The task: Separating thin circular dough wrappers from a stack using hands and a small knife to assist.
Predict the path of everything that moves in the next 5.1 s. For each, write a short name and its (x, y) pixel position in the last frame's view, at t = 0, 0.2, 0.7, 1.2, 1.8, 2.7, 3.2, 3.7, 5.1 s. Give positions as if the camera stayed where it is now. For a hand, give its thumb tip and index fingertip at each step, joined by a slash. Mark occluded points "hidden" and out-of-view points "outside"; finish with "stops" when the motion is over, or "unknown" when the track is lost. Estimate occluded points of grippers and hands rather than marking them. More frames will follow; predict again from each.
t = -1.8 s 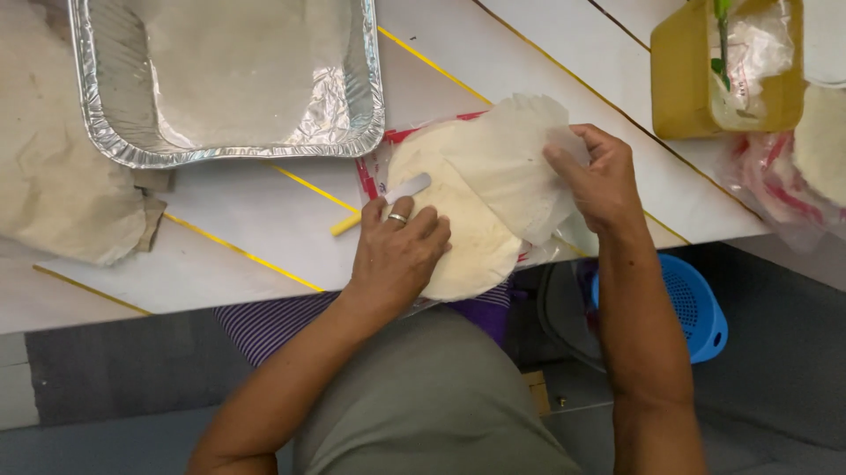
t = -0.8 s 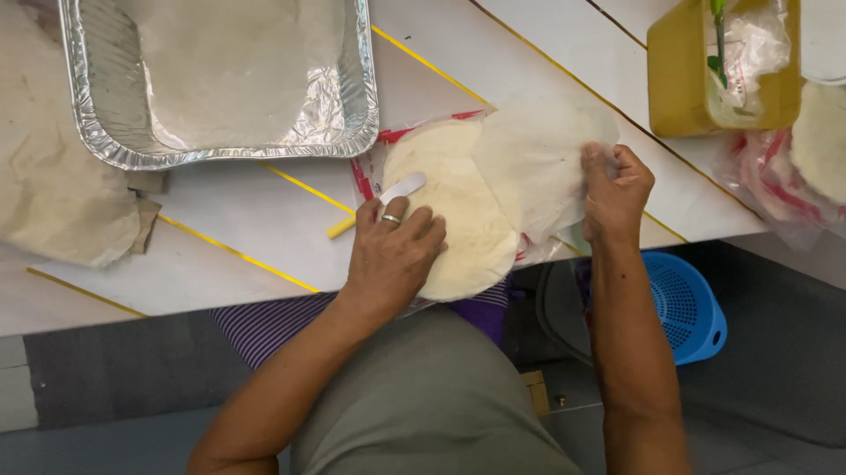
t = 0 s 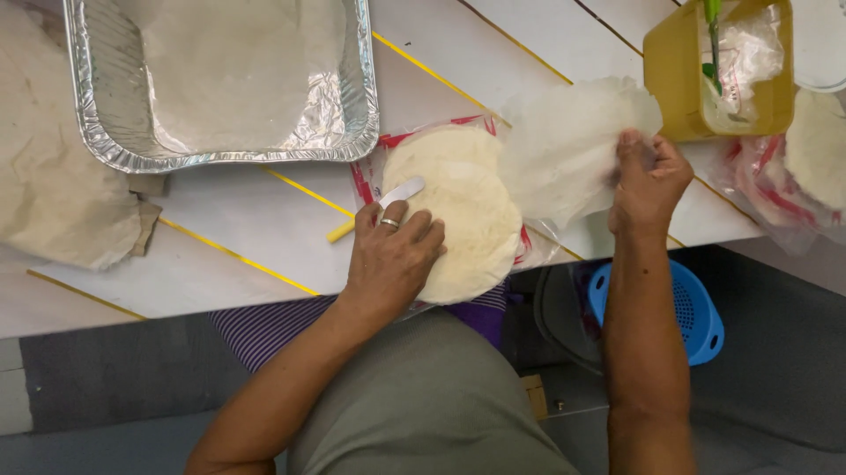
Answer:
small yellow-handled knife: (377, 208) (376, 209) (375, 210) (357, 207) (347, 212) (340, 214) (341, 213) (347, 209) (328, 210)
thin round dough wrapper: (578, 149) (585, 141) (606, 114) (476, 159) (358, 16) (259, 69) (264, 86) stops
left hand: (438, 245)/(438, 227) (439, 239)/(429, 232) (433, 243)/(421, 235) (355, 239)/(355, 219) (338, 242)/(334, 222) (334, 243)/(324, 223) (334, 241)/(327, 220) (334, 237)/(336, 218) (317, 222)/(314, 215)
right hand: (633, 134)/(632, 144) (640, 117)/(649, 148) (651, 97)/(646, 111) (482, 108)/(487, 110) outside (307, 54)/(313, 11) (327, 80)/outside (320, 83)/(334, 75) (462, 312)/(486, 236)

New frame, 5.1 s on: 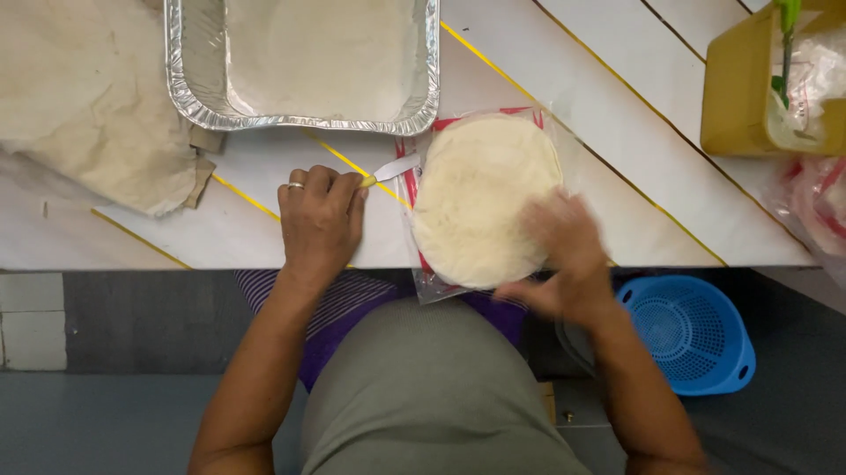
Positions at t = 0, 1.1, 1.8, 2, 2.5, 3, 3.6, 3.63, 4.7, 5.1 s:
thin round dough wrapper: (485, 199) (491, 197) (497, 186) (499, 186) (501, 185) (506, 184) (502, 187) (503, 188) (631, 286) (552, 197)
stack of round dough wrappers: (485, 202) (492, 199) (497, 190) (498, 190) (499, 190) (502, 189) (501, 191) (501, 191) (630, 290) (551, 200)
left hand: (359, 190)/(357, 182) (436, 268)/(426, 224) (444, 259)/(415, 206) (449, 251)/(437, 210) (459, 249)/(446, 205) (478, 269)/(446, 203) (467, 265)/(433, 196) (465, 265)/(431, 195) (575, 337)/(568, 265) (511, 267)/(478, 194)
right hand: (492, 293)/(526, 219) (460, 292)/(470, 267) (498, 265)/(505, 264) (487, 276)/(496, 264) (481, 263)/(483, 258) (497, 263)/(497, 265) (487, 262)/(485, 266) (486, 262)/(485, 266) (595, 339)/(594, 332) (525, 260)/(533, 257)

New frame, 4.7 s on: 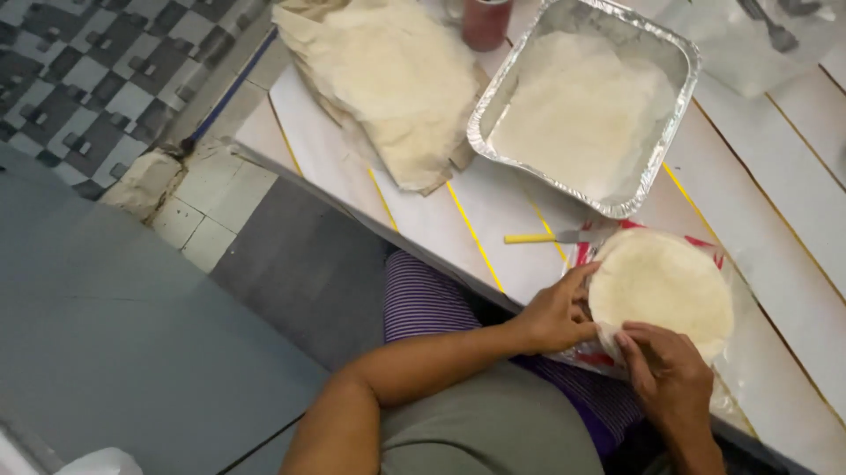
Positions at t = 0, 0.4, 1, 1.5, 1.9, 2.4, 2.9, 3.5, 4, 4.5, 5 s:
thin round dough wrapper: (661, 293) (590, 197) (547, 181) (548, 181) (548, 182) (548, 181) (549, 178) (546, 174) (546, 176) (549, 177) (536, 178)
stack of round dough wrappers: (660, 297) (588, 201) (547, 188) (546, 189) (546, 190) (546, 190) (547, 189) (543, 186) (545, 187) (548, 192) (535, 191)
left hand: (603, 333)/(599, 262) (544, 256)/(514, 184) (492, 242)/(466, 174) (492, 238)/(467, 173) (493, 239)/(468, 173) (490, 239)/(468, 172) (513, 236)/(512, 201) (535, 223)/(520, 222) (529, 216)/(521, 219) (533, 215)/(521, 200) (509, 254)/(500, 244)
right hand: (623, 337)/(623, 331) (558, 250)/(565, 248) (526, 225)/(525, 223) (520, 235)/(526, 237) (530, 223)/(534, 226) (536, 241)/(550, 232) (552, 232)/(561, 229) (560, 237)/(570, 228) (567, 224)/(572, 222) (554, 236)/(564, 235) (531, 227)/(540, 226)

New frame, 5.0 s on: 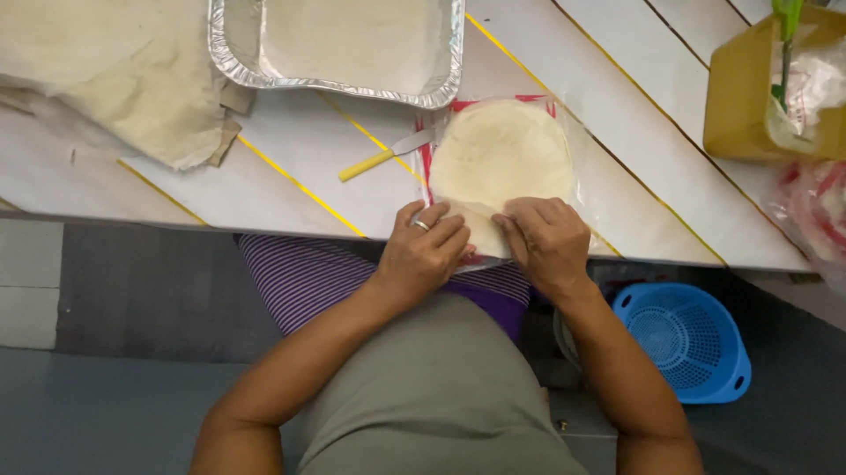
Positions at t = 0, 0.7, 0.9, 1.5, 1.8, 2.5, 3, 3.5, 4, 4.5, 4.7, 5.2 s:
small yellow-handled knife: (389, 154) (389, 154) (389, 154) (389, 154) (389, 154) (389, 154) (388, 152) (381, 217) (408, 238) (415, 242) (414, 237) (416, 228)
left hand: (477, 241)/(469, 232) (458, 219)/(442, 192) (454, 201)/(437, 177) (458, 198)/(444, 160) (457, 194)/(451, 160) (447, 191)/(448, 169) (375, 160)/(368, 158) (365, 224)/(360, 213) (396, 243)/(399, 239) (400, 249)/(407, 246) (399, 244)/(407, 239) (401, 234)/(406, 229)
right hand: (498, 214)/(507, 213) (502, 214)/(515, 216) (505, 215)/(518, 218) (487, 213)/(502, 223) (488, 217)/(502, 226) (488, 216)/(502, 225) (492, 215)/(503, 226) (488, 212)/(500, 227) (482, 219)/(496, 232) (478, 222)/(491, 233) (474, 222)/(487, 234) (471, 223)/(486, 233)

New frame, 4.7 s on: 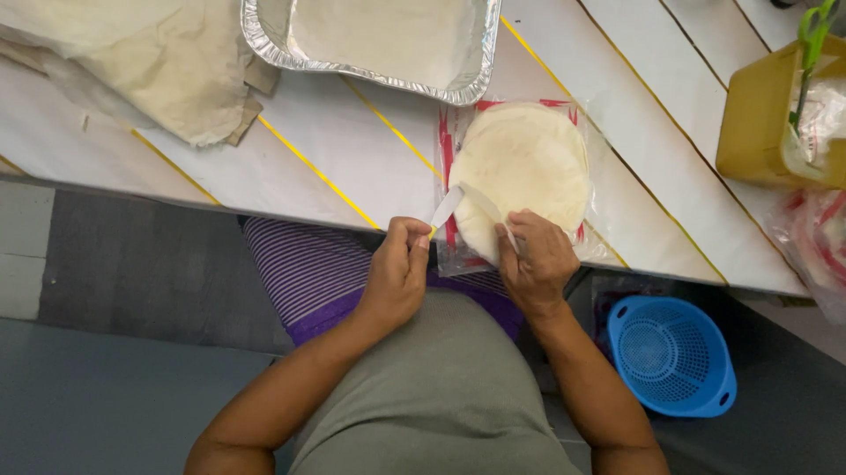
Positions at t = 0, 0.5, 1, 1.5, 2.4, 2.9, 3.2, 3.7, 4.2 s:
small yellow-handled knife: (431, 232) (433, 224) (434, 217) (438, 212) (438, 210) (432, 209) (427, 208) (403, 203) (421, 210)
left hand: (419, 239)/(427, 234) (421, 229)/(427, 224) (426, 220)/(429, 216) (435, 218)/(436, 214) (432, 220)/(429, 214) (427, 216)/(426, 210) (422, 215)/(420, 206) (400, 212)/(393, 200) (419, 217)/(415, 216)
right hand: (497, 222)/(509, 236) (493, 223)/(507, 234) (492, 223)/(509, 230) (479, 199)/(492, 189) (464, 194)/(482, 181) (457, 194)/(476, 181) (461, 188)/(472, 175) (463, 170)/(470, 179) (473, 167)/(479, 173)

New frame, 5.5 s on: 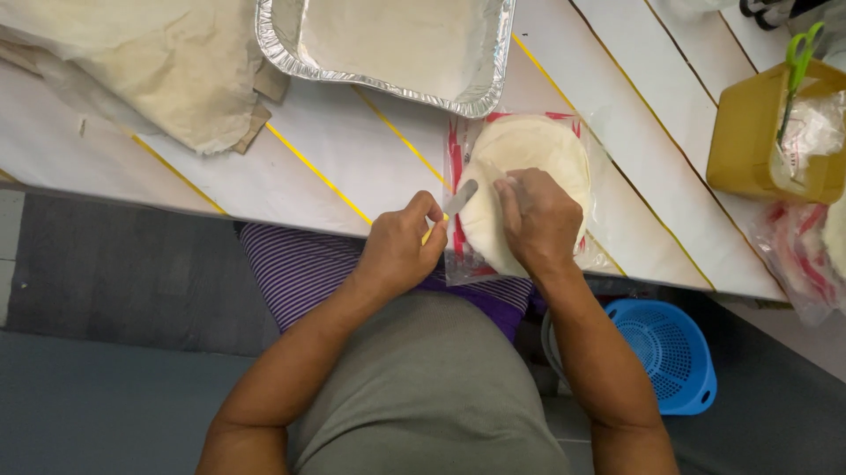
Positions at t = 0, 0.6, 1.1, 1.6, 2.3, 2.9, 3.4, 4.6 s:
small yellow-handled knife: (443, 219) (444, 217) (436, 202) (433, 182) (424, 188) stops
left hand: (441, 225)/(436, 221) (440, 228)/(436, 222) (432, 215)/(430, 202) (422, 194)/(431, 188) (492, 224)/(498, 205) (505, 243)/(507, 213) (508, 246)/(505, 217) (510, 246)/(516, 218)
right hand: (497, 181)/(511, 182) (517, 177)/(527, 185) (514, 182)/(524, 185) (503, 186)/(516, 180) (515, 187)/(531, 190) (515, 203)/(531, 189) (526, 193)/(538, 190) (554, 218)/(569, 212)

